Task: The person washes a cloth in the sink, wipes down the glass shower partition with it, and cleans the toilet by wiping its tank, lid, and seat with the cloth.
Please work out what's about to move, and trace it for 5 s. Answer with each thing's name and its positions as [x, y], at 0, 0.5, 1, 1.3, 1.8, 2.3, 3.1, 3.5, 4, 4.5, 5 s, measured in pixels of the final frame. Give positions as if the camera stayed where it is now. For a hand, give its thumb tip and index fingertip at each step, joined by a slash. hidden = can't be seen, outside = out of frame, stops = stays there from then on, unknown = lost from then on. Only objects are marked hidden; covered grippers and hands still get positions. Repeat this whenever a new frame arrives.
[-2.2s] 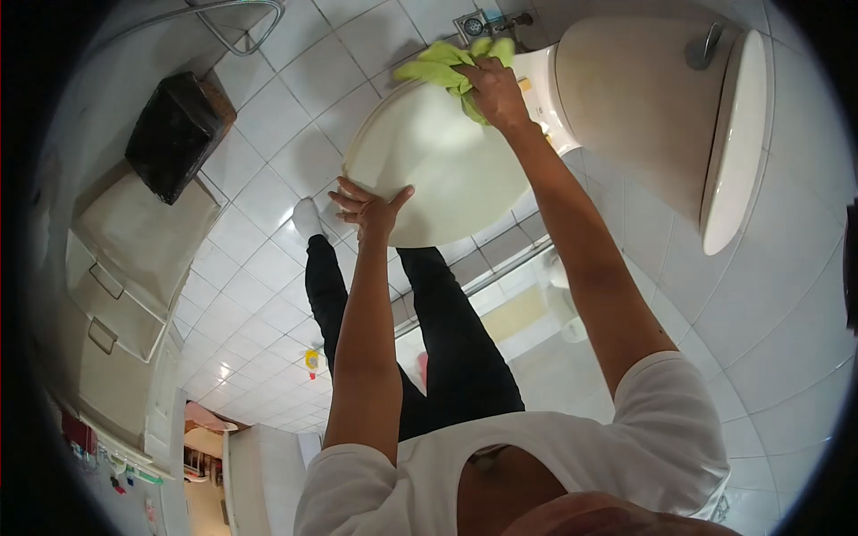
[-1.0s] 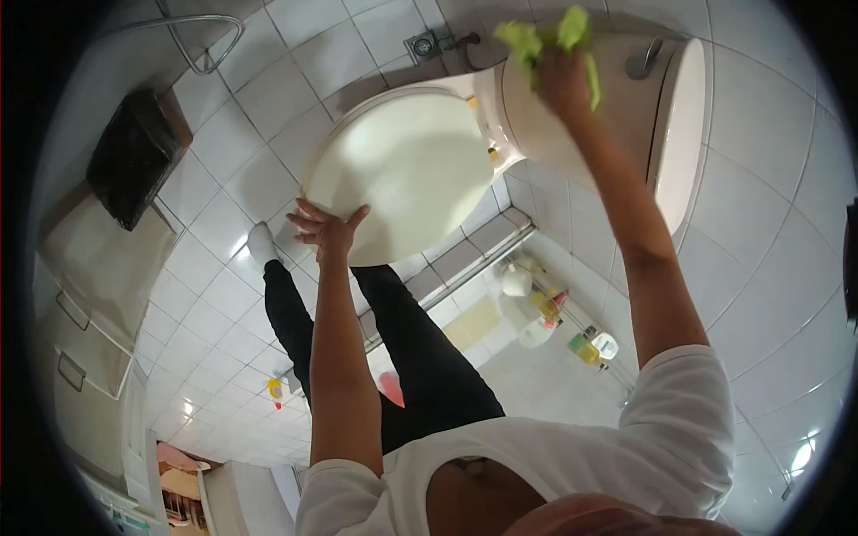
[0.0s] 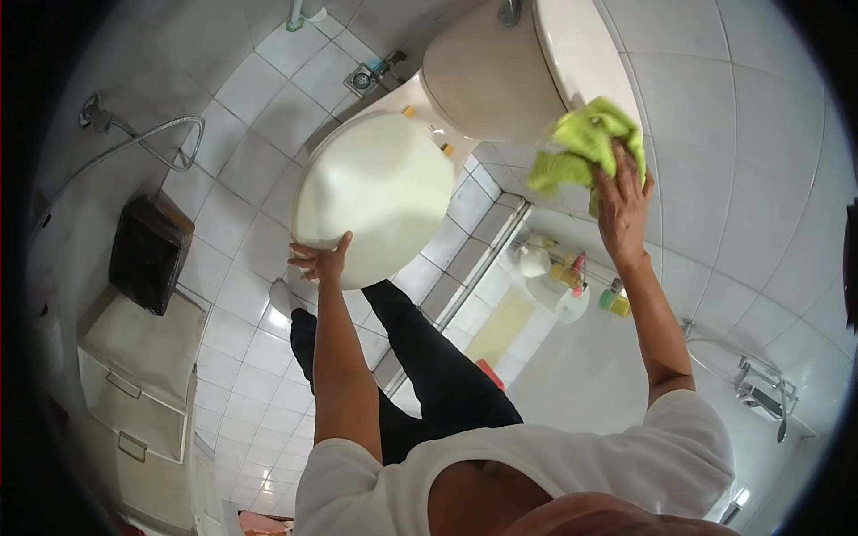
lime green cleaning cloth: [590, 145] [530, 37] [621, 96] [639, 134] [534, 157] [542, 139] [481, 138] [668, 178] [607, 172] [605, 206] [600, 255]
left hand: [356, 234]/[292, 243] [341, 246]/[288, 240] [450, 133]/[403, 77] [643, 64]/[620, 18] [611, 76]/[603, 37] [607, 78]/[599, 40] unknown
right hand: [592, 186]/[587, 159] outside [612, 97]/[629, 93] [638, 143]/[649, 134] [543, 157]/[525, 145] [549, 140]/[541, 129] [498, 141]/[475, 132] [676, 173]/[673, 178] [615, 177]/[605, 170] [713, 220]/[717, 232] [609, 279]/[603, 258]

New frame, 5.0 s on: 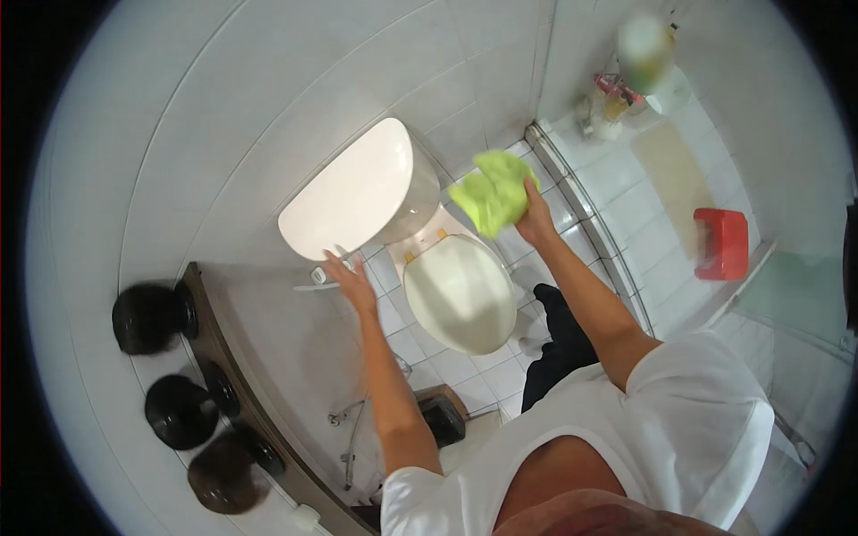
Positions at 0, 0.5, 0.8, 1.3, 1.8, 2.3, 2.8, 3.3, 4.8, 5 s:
lime green cleaning cloth: [493, 192] [480, 397] [474, 443] [488, 446] [485, 435] [488, 456] [478, 469] [510, 448] [401, 422] [395, 423]
left hand: [360, 256]/[330, 253] [458, 415]/[468, 393] [455, 451]/[464, 430] [470, 461]/[469, 446] [476, 455]/[459, 439] [463, 441]/[472, 409] [440, 480]/[455, 451] [452, 471]/[481, 446] [408, 428]/[391, 412] [403, 429]/[387, 416]
right hand: [525, 179]/[507, 176] [482, 418]/[487, 403] [473, 453]/[486, 428] [486, 440]/[502, 418] [501, 428]/[505, 406] [468, 504]/[458, 480] [516, 422]/[520, 393] [512, 437]/[511, 415] [460, 376]/[451, 357] [506, 365]/[506, 347]

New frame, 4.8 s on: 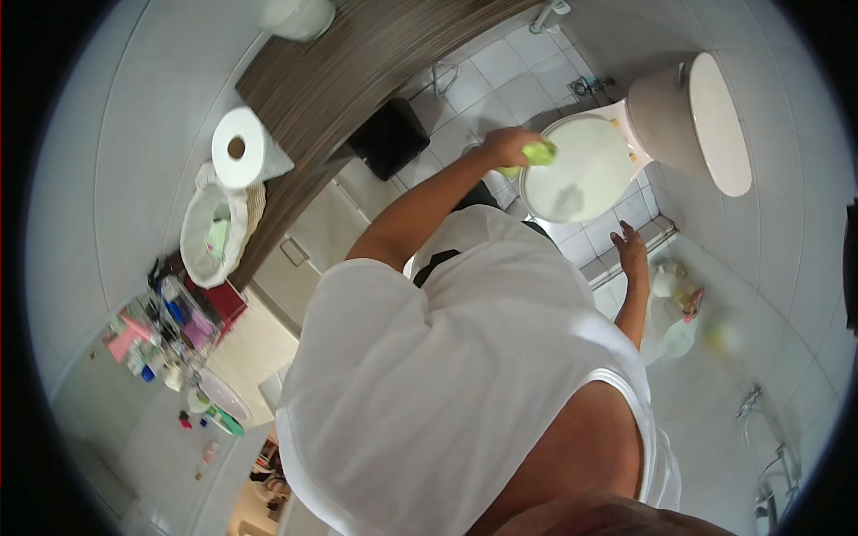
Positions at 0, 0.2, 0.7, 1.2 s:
lime green cleaning cloth: [531, 155] [484, 129] [477, 120] [494, 139]
left hand: [524, 166]/[543, 143] [480, 141]/[490, 116] [474, 130]/[480, 108] [497, 145]/[503, 127]
right hand: [612, 235]/[622, 221] [595, 261]/[602, 255] [564, 277]/[565, 272] [556, 287]/[559, 282]

